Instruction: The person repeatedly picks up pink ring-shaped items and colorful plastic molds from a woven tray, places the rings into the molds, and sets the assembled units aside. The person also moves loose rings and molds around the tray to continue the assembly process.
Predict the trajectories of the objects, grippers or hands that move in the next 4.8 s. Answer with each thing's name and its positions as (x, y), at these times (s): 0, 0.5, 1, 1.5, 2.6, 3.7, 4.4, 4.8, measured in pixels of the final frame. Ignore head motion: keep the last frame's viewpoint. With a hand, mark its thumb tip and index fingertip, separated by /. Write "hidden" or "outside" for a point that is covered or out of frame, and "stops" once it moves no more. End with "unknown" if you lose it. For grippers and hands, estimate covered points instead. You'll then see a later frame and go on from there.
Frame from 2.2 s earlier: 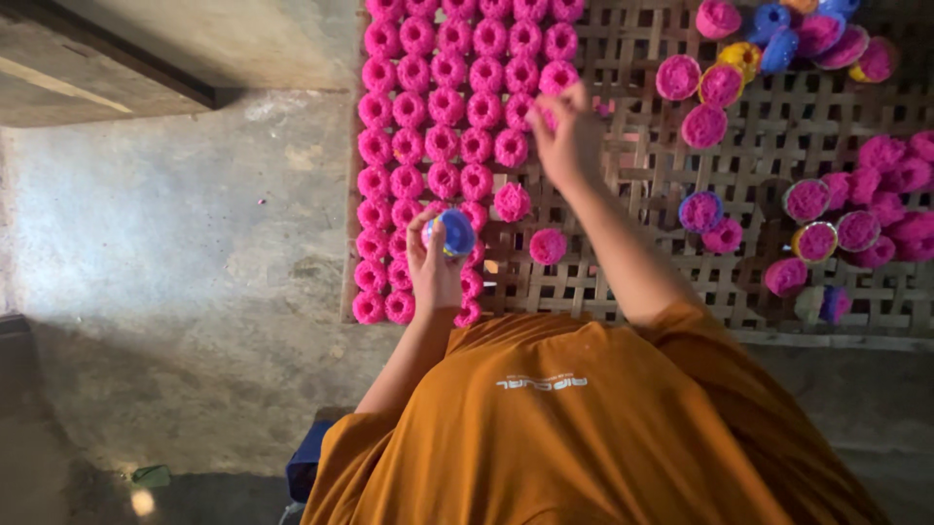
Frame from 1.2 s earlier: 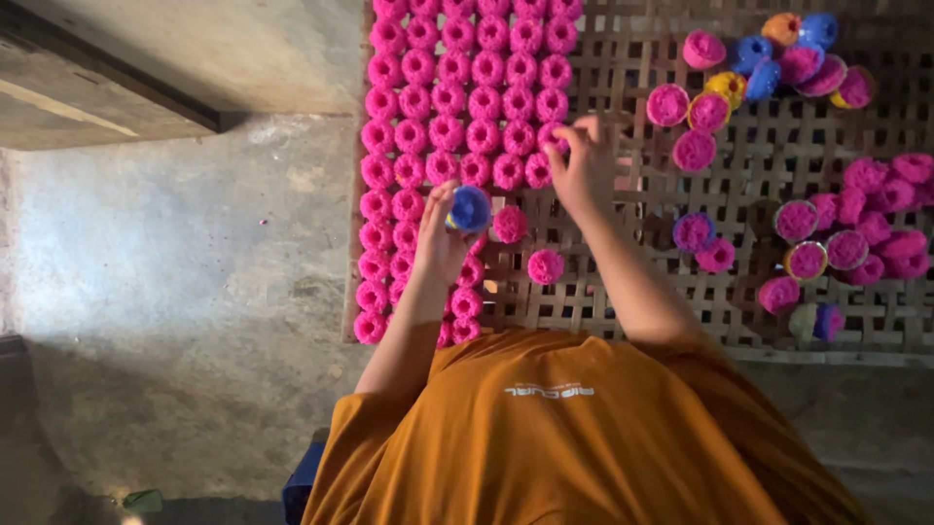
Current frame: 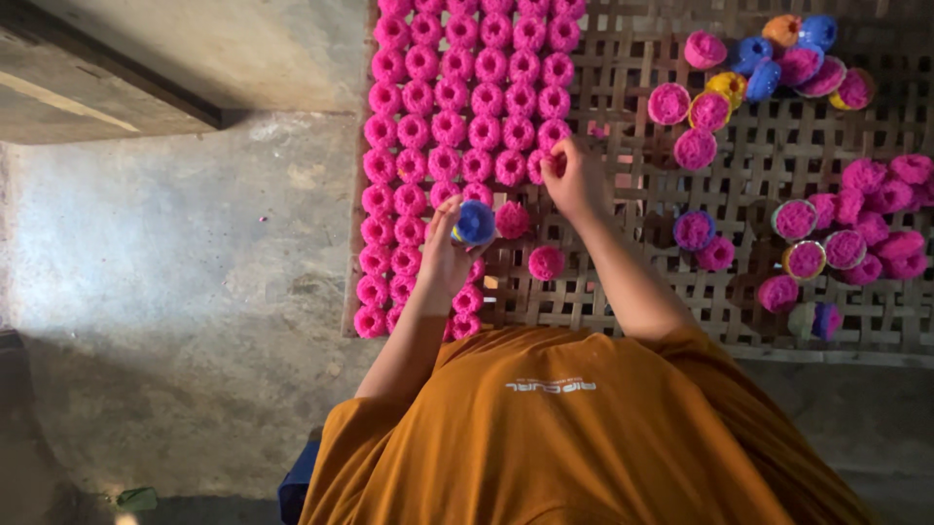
stack of colorful plastic molds: (473, 223) (453, 226) (455, 231) (461, 229) (533, 250) (486, 249) (460, 248) (462, 238)
pink ring: (541, 166) (563, 153) stops
pink ring: (511, 220) (506, 218) (498, 201) (523, 186) stops
pink ring: (546, 262) (546, 262) (546, 262) (536, 265) (553, 186) stops
pink ring: (693, 230) (693, 230) (693, 230) (693, 230) (587, 237) (525, 249) (518, 218) (518, 218)
pink ring: (715, 254) (715, 254) (715, 254) (715, 254) (715, 254) (715, 254) (715, 254) (692, 230)
blue plastic mold: (693, 230) (693, 230) (693, 230) (693, 230) (575, 235) (502, 248) (477, 248) (476, 239)
left hand: (452, 209)/(456, 200) (428, 214)/(438, 202) (427, 219)/(437, 208) (433, 217)/(443, 206) (515, 236)/(524, 227) (507, 254)/(481, 231) (482, 252)/(457, 230) (480, 243)/(456, 220)
right hand: (548, 161)/(559, 157) (524, 201)/(512, 193) (498, 198)/(509, 187) (531, 265)/(538, 251) (565, 266)/(589, 199) (521, 255)/(524, 245) (579, 205)/(592, 200) (667, 225)/(687, 219)

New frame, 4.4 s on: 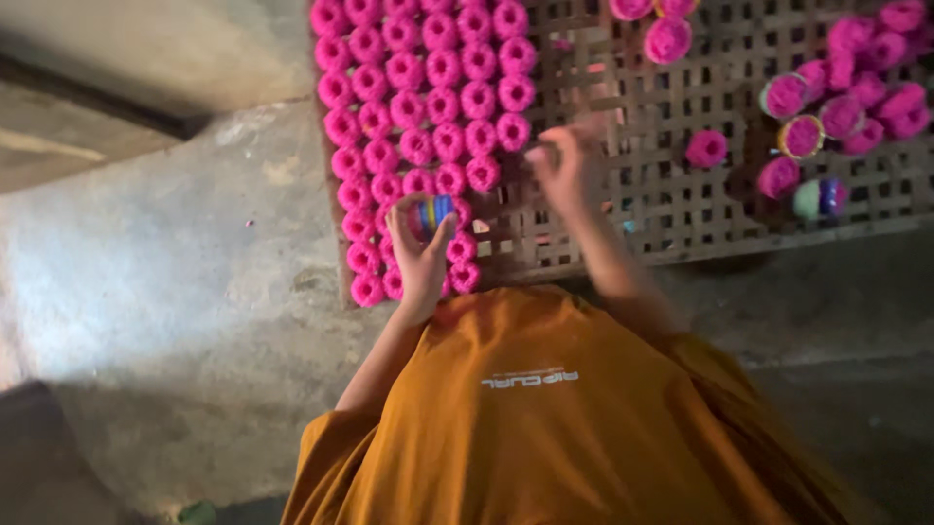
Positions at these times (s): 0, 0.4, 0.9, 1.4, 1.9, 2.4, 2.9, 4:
stack of colorful plastic molds: (429, 216) (429, 205) (426, 211) (451, 215) (468, 213) (462, 216) (475, 222) (455, 219)
pink ring: (706, 149) (655, 153) (510, 169) (499, 171) stops
pink ring: (667, 39) (667, 39) (667, 39) (585, 93) (468, 226) (482, 218) (491, 228) (483, 221)
blue plastic mold: (444, 213) (442, 204) (438, 211) (455, 213) (464, 215) (474, 217) hidden (466, 217)
pink plastic mold: (667, 39) (667, 39) (667, 39) (576, 95) (452, 230) (461, 226) (468, 235) (459, 225)
left hand: (452, 215)/(422, 197) (448, 207)/(420, 187) (442, 210)/(415, 193) (433, 208)/(431, 192) (472, 214)/(471, 199) (465, 213)/(455, 202) (480, 223)/(473, 204) (482, 222)/(449, 203)
right hand: (548, 147)/(560, 139) (646, 151)/(667, 141) (510, 169)/(525, 157) (575, 104)/(604, 65) (491, 235)/(485, 213) (504, 216)/(505, 197) (500, 235)/(501, 219) (516, 213)/(506, 203)

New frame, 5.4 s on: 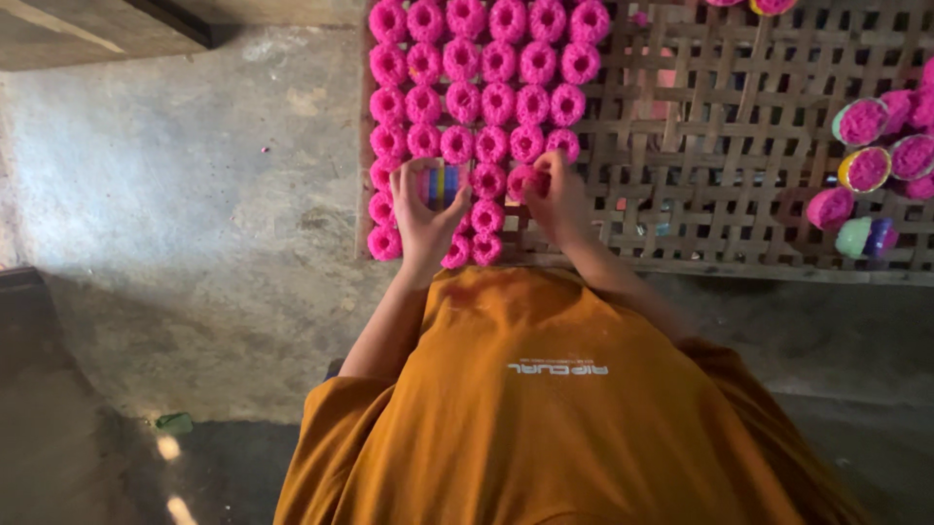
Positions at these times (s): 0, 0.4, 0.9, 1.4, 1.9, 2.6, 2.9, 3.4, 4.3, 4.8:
stack of colorful plastic molds: (441, 184) (443, 184) (473, 172) (485, 185) (471, 182) (462, 165) (456, 171) (490, 186) (500, 199) (497, 206)
pink ring: (525, 182) (518, 182) (498, 201) stops
pink ring: outside outside outside (504, 200) (497, 199) (569, 167) (558, 187) (559, 209) (544, 219) (533, 212)
pink plastic mold: (464, 181) (466, 176) (480, 171) hidden hidden hidden (457, 192) (485, 205) hidden hidden
pink plastic mold: outside outside outside (498, 201) (486, 198) (531, 165) (531, 169) (517, 220) stops
left hand: (466, 191)/(434, 165) (466, 192)/(436, 166) (455, 169)/(445, 149) (484, 179)/(486, 163) (495, 191)/(464, 161) (491, 177)/(439, 134) (483, 179)/(440, 146) (487, 188)/(485, 167) (517, 214)/(505, 181) (520, 217)/(499, 185)
right hand: (526, 184)/(539, 169) (520, 188)/(527, 176) (666, 9)/outside (517, 225)/(499, 157) (508, 202)/(519, 185) (556, 172)/(576, 151) (566, 186)/(572, 167) (571, 210)/(566, 184) (532, 228)/(539, 191) (525, 222)/(535, 199)

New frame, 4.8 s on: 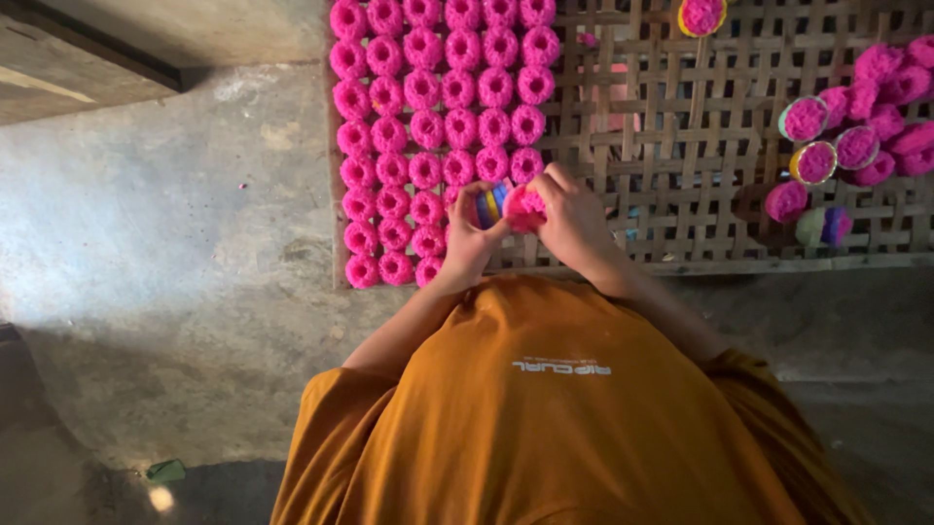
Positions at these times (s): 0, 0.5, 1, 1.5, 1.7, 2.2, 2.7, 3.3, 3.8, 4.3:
stack of colorful plastic molds: (490, 206) (473, 188) (412, 180) (411, 186) (420, 182) (501, 172) (671, 203) outside hidden hidden
pink ring: (533, 201) (567, 170) (527, 195) (525, 199) (453, 193) stops
blue plastic mold: hidden (585, 204) (585, 204) (585, 204) (585, 204) (621, 196) outside outside hidden hidden
pink plastic mold: hidden (552, 154) (552, 154) (552, 154) (552, 154) (646, 195) outside hidden hidden hidden
pink plastic mold: (518, 210) (490, 212) (425, 204) (425, 209) (433, 206) (514, 206) (677, 206) (909, 134) hidden hidden
blue plastic mold: hidden hidden hidden hidden hidden hidden (729, 159) (729, 159) (828, 44) hidden
left hand: (514, 215)/(491, 186) (479, 197)/(465, 168) (414, 192)/(396, 167) (413, 195)/(396, 171) (420, 193)/(404, 170) (509, 188)/(493, 154) (640, 182)/(646, 155) (801, 146)/(788, 112) (755, 82)/(785, 31) outside
right hand: (520, 218)/(529, 194) (575, 184)/(573, 159) (530, 203)/(531, 186) (539, 187)/(548, 174) (558, 169)/(561, 119) (581, 227)/(591, 180) (659, 236)/(699, 183) (922, 163)/outside outside outside

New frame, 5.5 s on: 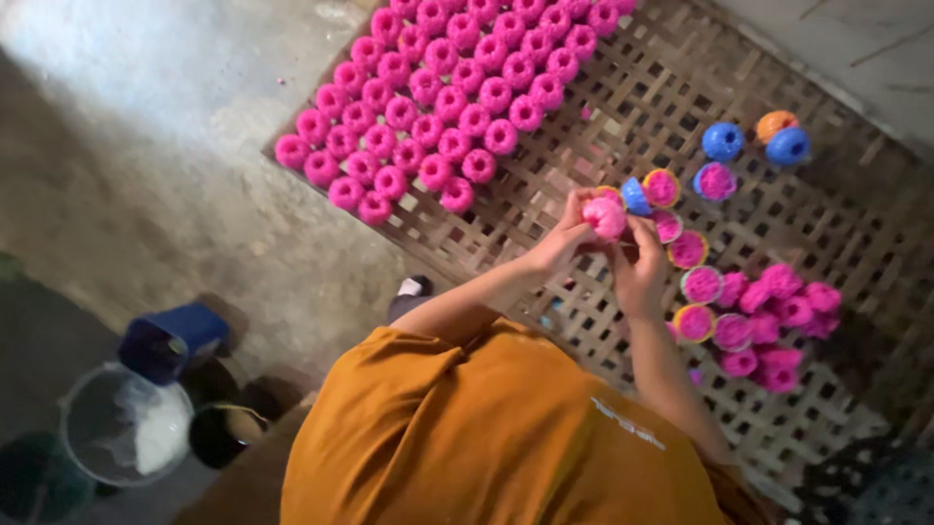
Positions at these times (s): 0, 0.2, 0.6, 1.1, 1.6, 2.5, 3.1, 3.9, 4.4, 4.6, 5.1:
pink plastic mold: (604, 217) (511, 233) (447, 224) (429, 220) (435, 237) (436, 248) (406, 204) (437, 226) (452, 245) (453, 248) (442, 222)
pink ring: hidden hidden (433, 217) (423, 212) (427, 226) (440, 232) (463, 209) (457, 198) stops
yellow plastic mold: (609, 195) (609, 195) (609, 195) (609, 195) (609, 195) (609, 195) (609, 195) (604, 205) (443, 198) (449, 200) (438, 200)
pink ring: (588, 182) (588, 182) (588, 182) (588, 182) (588, 182) (588, 182) (588, 182) (602, 204) (431, 182) (438, 194) (447, 193)
left hand: (597, 228)/(603, 195) (511, 202)/(544, 209) (458, 212)/(477, 216) (438, 205)/(457, 207) (436, 207)/(460, 225) (448, 224)/(458, 230) (422, 205)/(426, 206) (436, 200)/(457, 212) (464, 233)/(496, 231) (472, 241)/(497, 233) (466, 229)/(478, 214)
right hand: (605, 238)/(616, 216) (513, 257)/(525, 231) (451, 243)/(462, 221) (461, 239)/(460, 229) (455, 245)/(450, 228) (459, 250)/(469, 238) (472, 221)/(495, 210) (612, 232)/(627, 213) (477, 259)/(487, 234) (472, 258)/(479, 238) (502, 240)/(499, 237)

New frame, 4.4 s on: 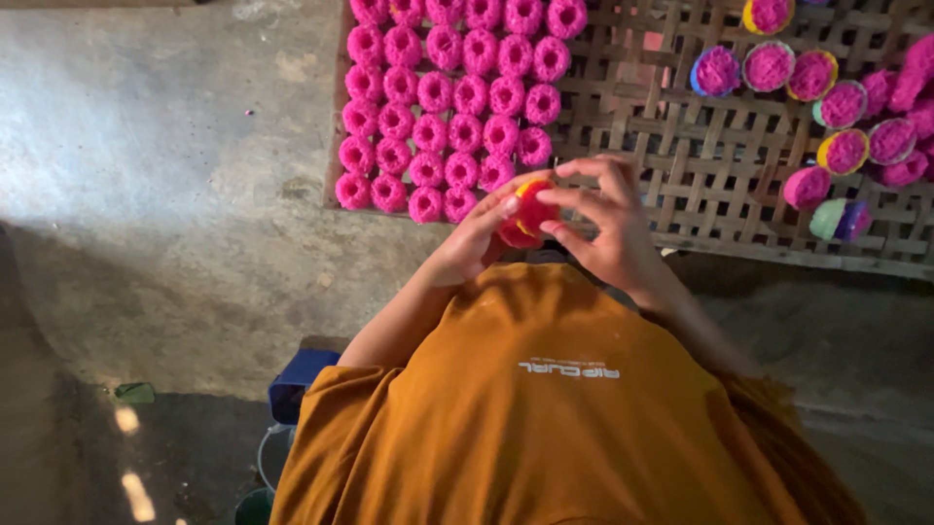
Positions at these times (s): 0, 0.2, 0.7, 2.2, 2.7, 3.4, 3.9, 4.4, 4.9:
pink plastic mold: (514, 222) (514, 222) (489, 200) (487, 198) (477, 198) (520, 209) (512, 209) (492, 185) (415, 189)
yellow plastic mold: (534, 206) (532, 199) (503, 195) (509, 196) (497, 200) (562, 205) (549, 205) (528, 181) (440, 182)
pink ring: (537, 207) (538, 210) (527, 190) (531, 198) (510, 197) (570, 207) (561, 212) (589, 168) (509, 213)
left hand: (515, 200)/(543, 179) (525, 203)/(544, 180) (511, 193)/(513, 169) (520, 201)/(515, 179) (495, 199)/(498, 167) (514, 189)/(538, 170) (526, 201)/(529, 180) (522, 197)/(509, 167) (435, 186)/(419, 167)
right hand: (545, 223)/(547, 193) (536, 222)/(537, 199) (550, 184)/(545, 181) (506, 208)/(521, 170) (529, 201)/(522, 179) (546, 232)/(549, 176) (546, 211)/(549, 193) (579, 170)/(592, 147) (511, 208)/(517, 198)

